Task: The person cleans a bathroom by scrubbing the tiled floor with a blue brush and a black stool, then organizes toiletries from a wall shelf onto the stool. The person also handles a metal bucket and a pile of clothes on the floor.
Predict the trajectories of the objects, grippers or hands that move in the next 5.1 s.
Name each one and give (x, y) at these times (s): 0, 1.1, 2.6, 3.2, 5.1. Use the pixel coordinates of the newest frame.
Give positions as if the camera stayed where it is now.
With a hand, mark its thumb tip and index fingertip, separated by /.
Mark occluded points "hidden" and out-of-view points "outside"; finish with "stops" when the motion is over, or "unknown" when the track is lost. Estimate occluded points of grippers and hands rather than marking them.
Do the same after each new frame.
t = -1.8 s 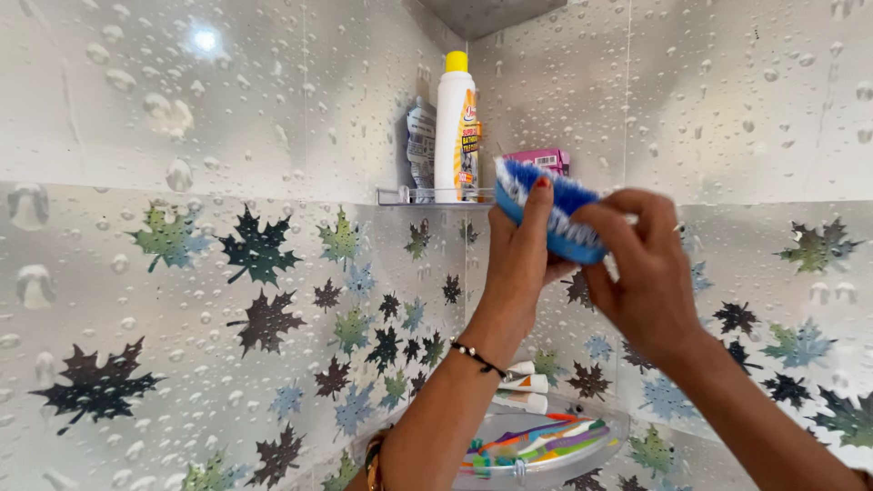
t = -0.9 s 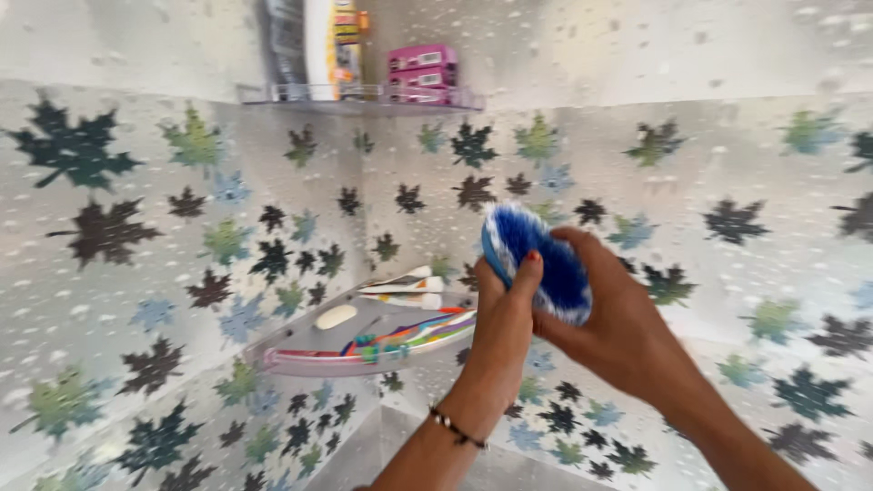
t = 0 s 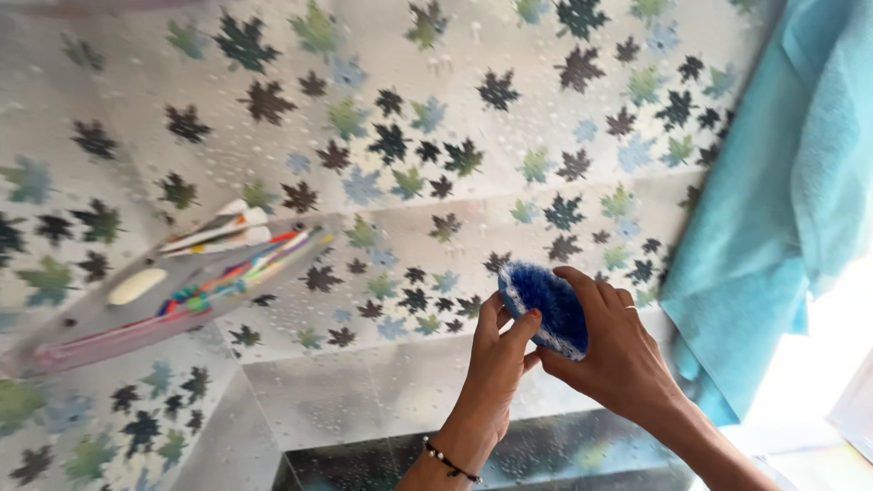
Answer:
blue scrub brush: (543, 310) outside outside outside outside
left hand: (533, 311)/(516, 294) outside outside outside outside
right hand: (538, 357)/(558, 268) outside/(656, 490) outside outside unknown

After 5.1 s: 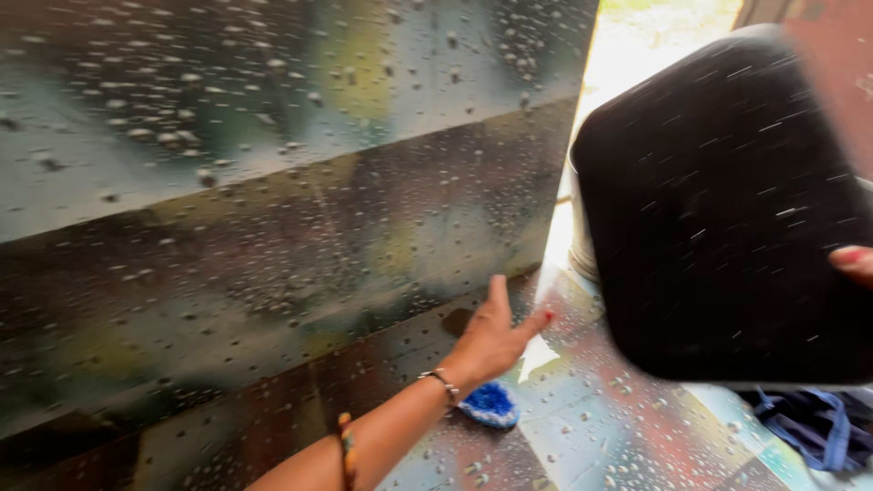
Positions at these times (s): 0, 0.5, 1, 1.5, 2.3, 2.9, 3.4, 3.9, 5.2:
blue scrub brush: (488, 404) (488, 404) (488, 404) (488, 404) (588, 390) (602, 369) (602, 369) (599, 368) hidden
black plastic stool: hidden (375, 412) (320, 447) (347, 444) (468, 379) (486, 370) (486, 370) (486, 370) hidden
soap dish with yellow soap: hidden hidden hidden hidden hidden hidden (612, 485) (646, 448) hidden
left hand: (545, 318)/(502, 288) (312, 405)/(298, 422) (302, 481)/outside (345, 477)/outside (496, 427)/(496, 439) outside outside/(566, 479) (540, 445)/(516, 401) unknown

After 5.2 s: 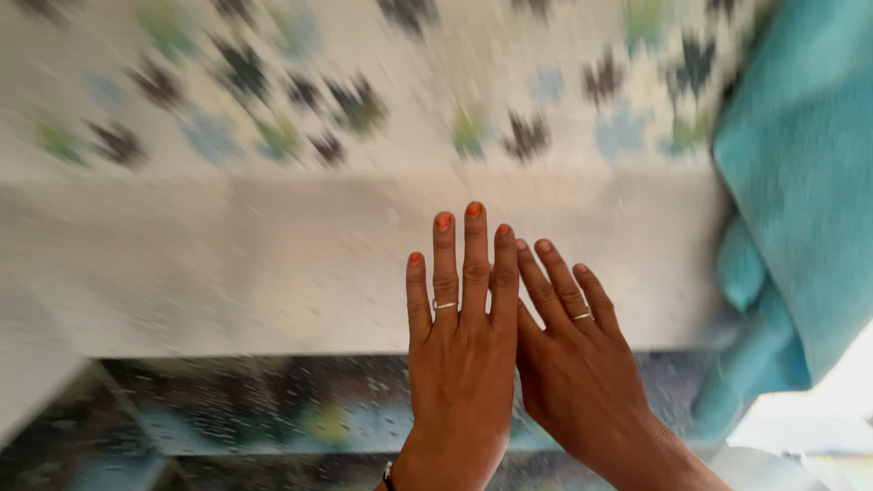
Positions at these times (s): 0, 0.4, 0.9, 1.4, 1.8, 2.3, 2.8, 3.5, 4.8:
left hand: (485, 322)/(500, 233) outside unknown
right hand: (525, 343)/(504, 275) (163, 65)/outside unknown

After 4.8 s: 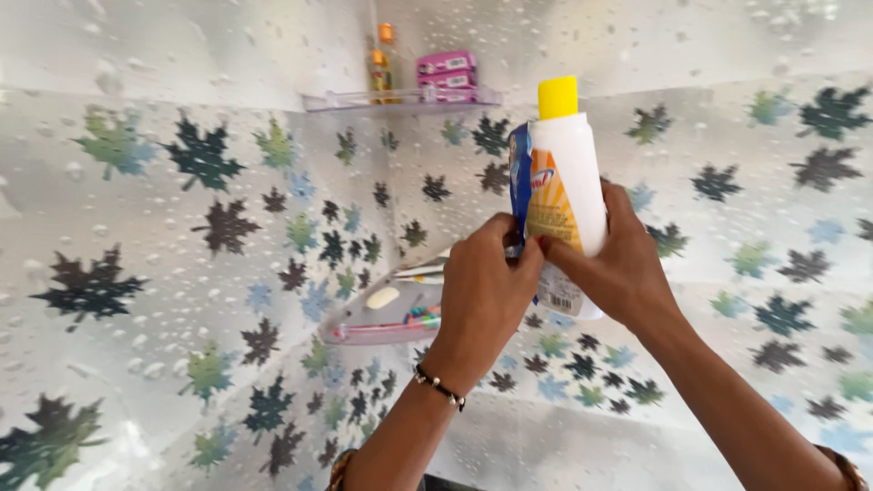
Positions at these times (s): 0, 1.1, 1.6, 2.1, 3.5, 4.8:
white bottle with yellow cap: (567, 202) outside outside outside outside outside
blue and white detergent packet: (518, 184) outside outside outside outside outside
left hand: (534, 237)/(524, 241) outside outside outside outside outside
right hand: (543, 243)/(579, 197) outside outside outside outside outside

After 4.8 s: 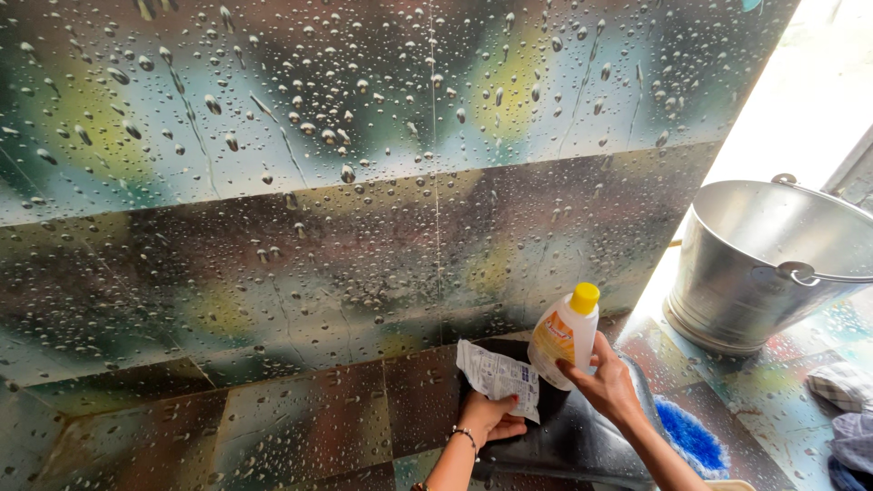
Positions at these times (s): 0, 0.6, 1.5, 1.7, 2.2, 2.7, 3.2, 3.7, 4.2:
white bottle with yellow cap: (563, 338) (586, 313) (586, 313) (586, 313) hidden hidden hidden hidden hidden
blue and white detergent packet: (498, 378) (499, 376) (517, 347) (517, 347) hidden hidden hidden hidden hidden
left hand: (516, 399)/(514, 395) (496, 389)/(450, 373) (441, 251)/(431, 193) (405, 188)/(394, 100) unknown
right hand: (558, 363)/(577, 332) (578, 338)/(628, 288) (491, 264)/(460, 225) (462, 188)/(436, 139) unknown

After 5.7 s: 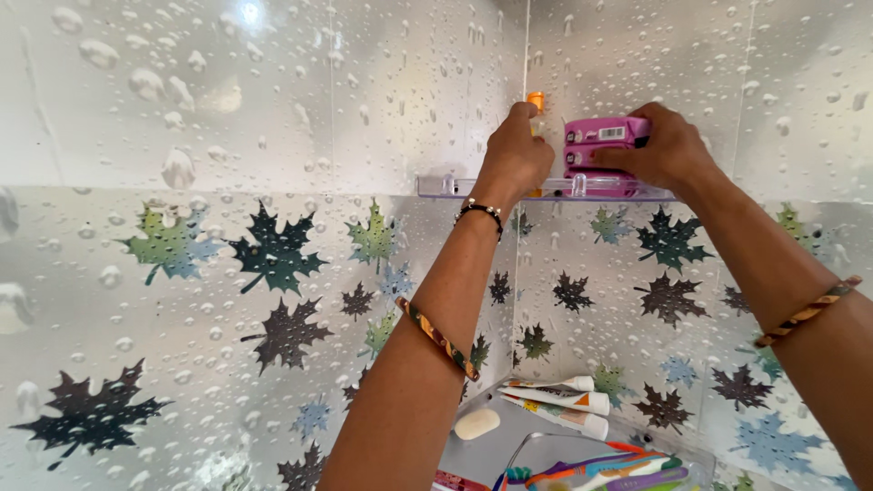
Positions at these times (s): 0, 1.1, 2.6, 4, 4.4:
stack of pink soap packs: (604, 154) (649, 103) hidden outside outside
left hand: (536, 145)/(530, 109) (599, 94)/(586, 118) unknown
right hand: (596, 161)/(630, 128) (647, 103)/(676, 70) unknown

